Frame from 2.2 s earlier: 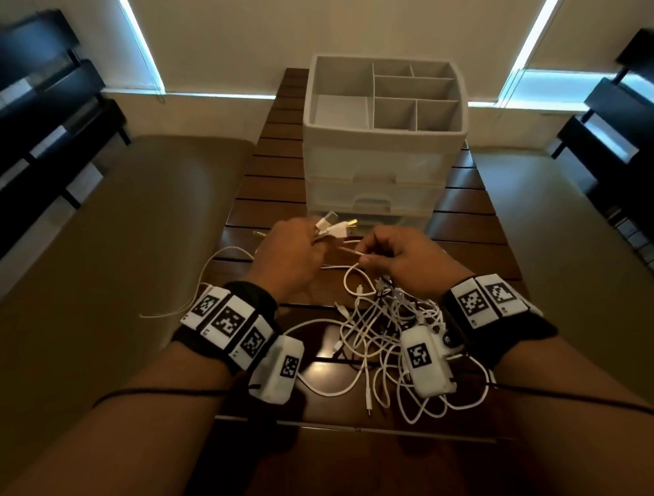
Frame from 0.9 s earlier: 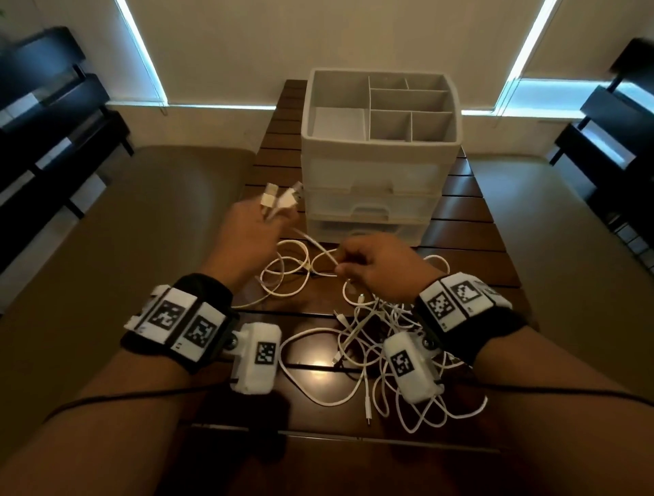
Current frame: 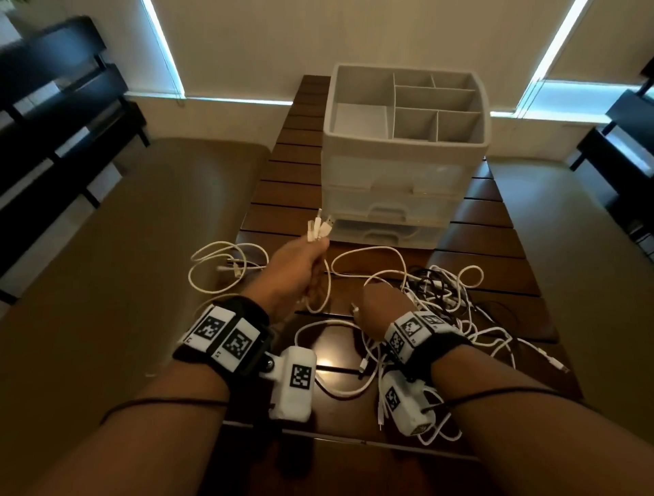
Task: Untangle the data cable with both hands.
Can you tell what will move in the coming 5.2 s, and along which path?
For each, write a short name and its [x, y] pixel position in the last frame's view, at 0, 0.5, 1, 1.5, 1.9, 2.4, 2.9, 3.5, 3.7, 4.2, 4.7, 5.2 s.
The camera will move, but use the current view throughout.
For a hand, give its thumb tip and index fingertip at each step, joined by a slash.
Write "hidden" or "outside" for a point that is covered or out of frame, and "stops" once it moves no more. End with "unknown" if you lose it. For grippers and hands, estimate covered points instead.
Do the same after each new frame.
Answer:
bunch of USB cables: [319, 229] [356, 237] [340, 226] [318, 195] [355, 238] [308, 223] [353, 260] [356, 250] [310, 211] [368, 252] [373, 232] [356, 247]
tangle of mostly white cables: [424, 317] [408, 333] [415, 338] [419, 343] [426, 340] [429, 343] [428, 332] [426, 333] [429, 339] [421, 339] [416, 346] [413, 344]
left hand: [324, 240]/[326, 257] [377, 253]/[372, 259] [350, 230]/[362, 250] [329, 190]/[329, 232] [376, 267]/[364, 256] [301, 237]/[303, 236] [350, 274]/[342, 279] [368, 264]/[356, 269] [319, 223]/[316, 236] [375, 264]/[367, 261] [369, 250]/[370, 199] [346, 253]/[342, 254]
right hand: [356, 306]/[362, 310] [372, 256]/[387, 249] [350, 275]/[361, 270] [361, 295]/[361, 297] [369, 282]/[361, 276] [371, 282]/[372, 292] [366, 264]/[365, 276] [368, 277]/[361, 274] [382, 284]/[384, 288] [381, 283]/[368, 277] [387, 277]/[383, 279] [379, 282]/[378, 282]

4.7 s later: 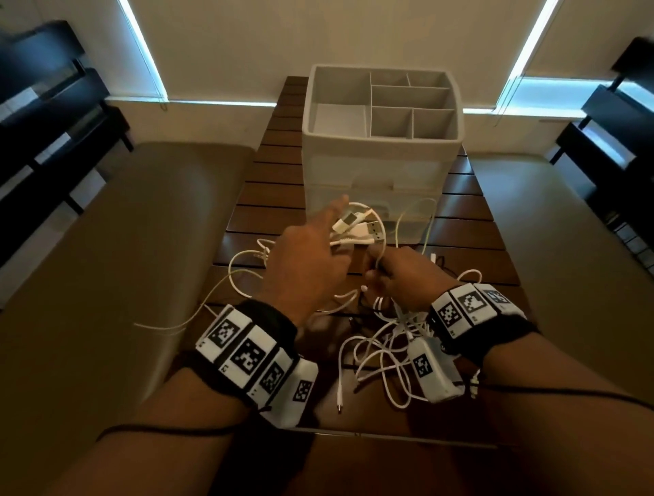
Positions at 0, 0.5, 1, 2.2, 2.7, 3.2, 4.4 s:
bunch of USB cables: [354, 228] [338, 243] [349, 246] [252, 180] [282, 219] [273, 207] [340, 231]
tangle of mostly white cables: [399, 337] [395, 335] [396, 330] [394, 323] [388, 335] [393, 334] [384, 337]
left hand: [349, 245]/[348, 195] [328, 249]/[324, 250] [345, 258]/[342, 258] [267, 191]/[268, 202] [294, 223]/[297, 240] [285, 202]/[290, 235] [352, 245]/[354, 262]
right hand: [369, 272]/[365, 273] [362, 277]/[360, 277] [364, 260]/[352, 259] [374, 251]/[367, 242] [366, 294]/[368, 281] [376, 281]/[374, 284] [347, 283]/[351, 276]

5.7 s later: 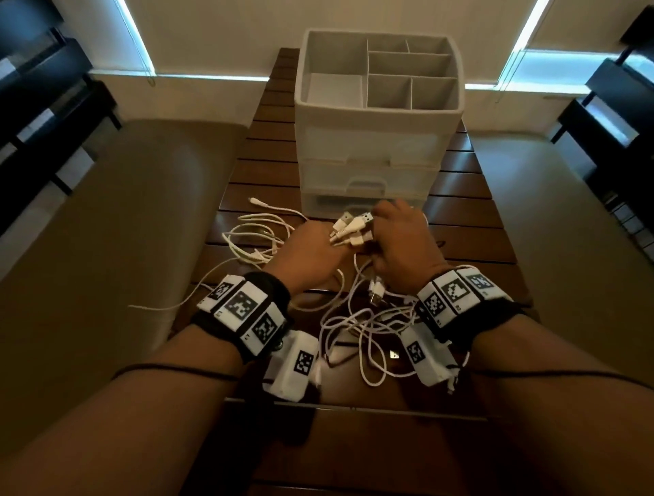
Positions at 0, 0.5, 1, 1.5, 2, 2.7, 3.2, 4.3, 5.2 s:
bunch of USB cables: [352, 229] [299, 196] [356, 222] [287, 167] [318, 166] [333, 196] [315, 173] [304, 175] [295, 174]
tangle of mostly white cables: [376, 322] [387, 316] [380, 318] [377, 317] [378, 312] [377, 304] [376, 301] [373, 293] [376, 291]
left hand: [357, 244]/[351, 252] [309, 212]/[307, 224] [342, 237]/[349, 233] [301, 188]/[304, 188] [319, 179]/[320, 188] [329, 204]/[322, 214] [314, 186]/[308, 201] [315, 197]/[311, 201] [278, 175]/[280, 181]
right hand: [364, 255]/[363, 238] [375, 259]/[381, 256] [363, 244]/[358, 239] [358, 258]/[357, 240] [379, 251]/[367, 252] [369, 233]/[362, 232] [373, 239]/[370, 239] [373, 230]/[361, 198] [375, 210]/[371, 213]

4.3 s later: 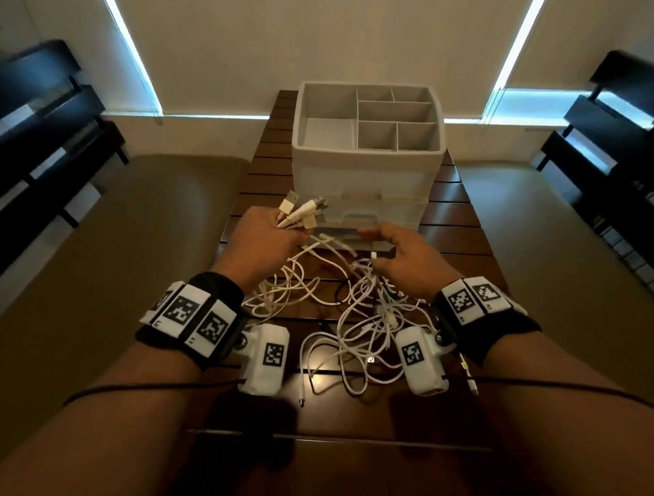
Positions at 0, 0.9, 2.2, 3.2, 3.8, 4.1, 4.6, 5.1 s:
bunch of USB cables: [300, 214] [292, 212] [238, 194] [309, 247] [337, 260] [294, 232] [207, 203] [330, 236]
tangle of mostly white cables: [368, 322] [371, 320] [369, 325] [359, 321] [360, 334] [356, 323] [372, 318] [368, 320]
left hand: [311, 233]/[308, 236] [277, 213]/[278, 219] [233, 207]/[219, 204] [324, 258]/[312, 277] [353, 272]/[354, 287] [308, 237]/[321, 251] [222, 198]/[238, 212] [351, 254]/[342, 253]
right hand: [366, 262]/[354, 232] [368, 243]/[364, 246] [381, 271]/[377, 266] [372, 287]/[384, 297] [349, 280]/[358, 278] [352, 303]/[356, 300] [386, 318]/[385, 320] [373, 287]/[385, 299]

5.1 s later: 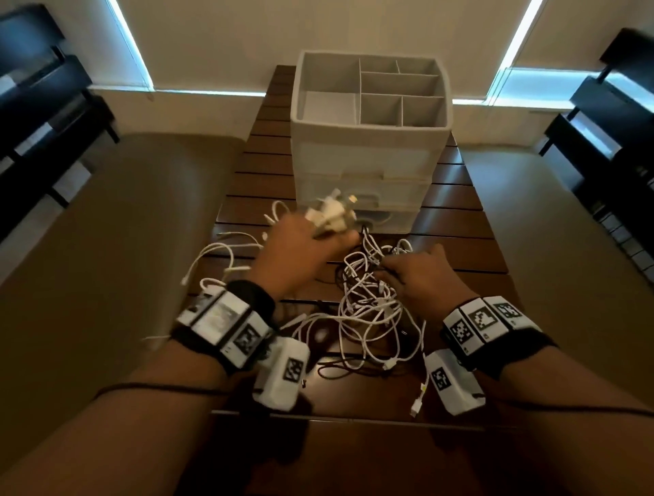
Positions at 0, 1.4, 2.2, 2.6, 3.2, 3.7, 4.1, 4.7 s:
bunch of USB cables: [331, 214] [313, 193] [271, 187] [262, 179] [281, 200] [315, 191] [239, 170] [322, 201]
tangle of mostly white cables: [368, 302] [363, 297] [364, 288] [360, 288] [359, 297] [359, 293] [367, 286] [359, 289]
left hand: [352, 233]/[343, 232] [297, 211]/[302, 193] [292, 201]/[289, 208] [286, 191]/[287, 196] [286, 217]/[279, 222] [321, 209]/[322, 214] [258, 184]/[255, 194] [344, 215]/[326, 234]
right hand: [373, 268]/[385, 281] [373, 257]/[381, 256] [386, 298]/[389, 290] [372, 296]/[372, 297] [360, 273]/[367, 277] [372, 291]/[371, 291] [390, 243]/[396, 241] [370, 263]/[373, 263]

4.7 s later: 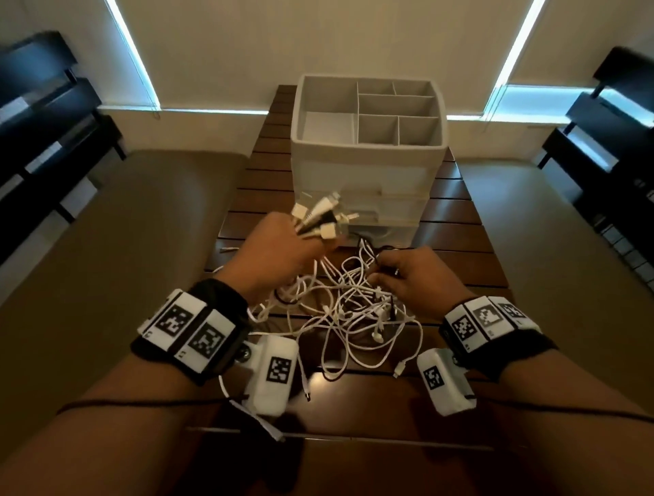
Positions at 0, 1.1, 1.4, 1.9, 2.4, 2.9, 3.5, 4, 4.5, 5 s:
bunch of USB cables: [320, 219] [259, 185] [250, 170] [270, 186] [245, 173] [291, 240] [303, 246] [309, 229] [323, 224] [315, 224]
tangle of mostly white cables: [358, 305] [355, 301] [359, 304] [352, 309] [360, 303] [362, 307] [362, 307] [366, 306] [356, 311] [349, 324]
left hand: [342, 232]/[324, 251] [279, 193]/[277, 206] [273, 182]/[264, 198] [292, 208]/[268, 194] [248, 190]/[230, 205] [308, 247]/[299, 266] [319, 254]/[303, 278] [326, 233]/[328, 264] [349, 240]/[353, 248] [336, 231]/[346, 249]
right hand: [369, 278]/[371, 278] [369, 314]/[375, 310] [368, 308]/[389, 308] [363, 301]/[358, 288] [367, 328]/[361, 323] [416, 359]/[393, 356] [422, 294]/[432, 300] [401, 239]/[404, 238] [353, 243]/[363, 221] [337, 266]/[341, 264]

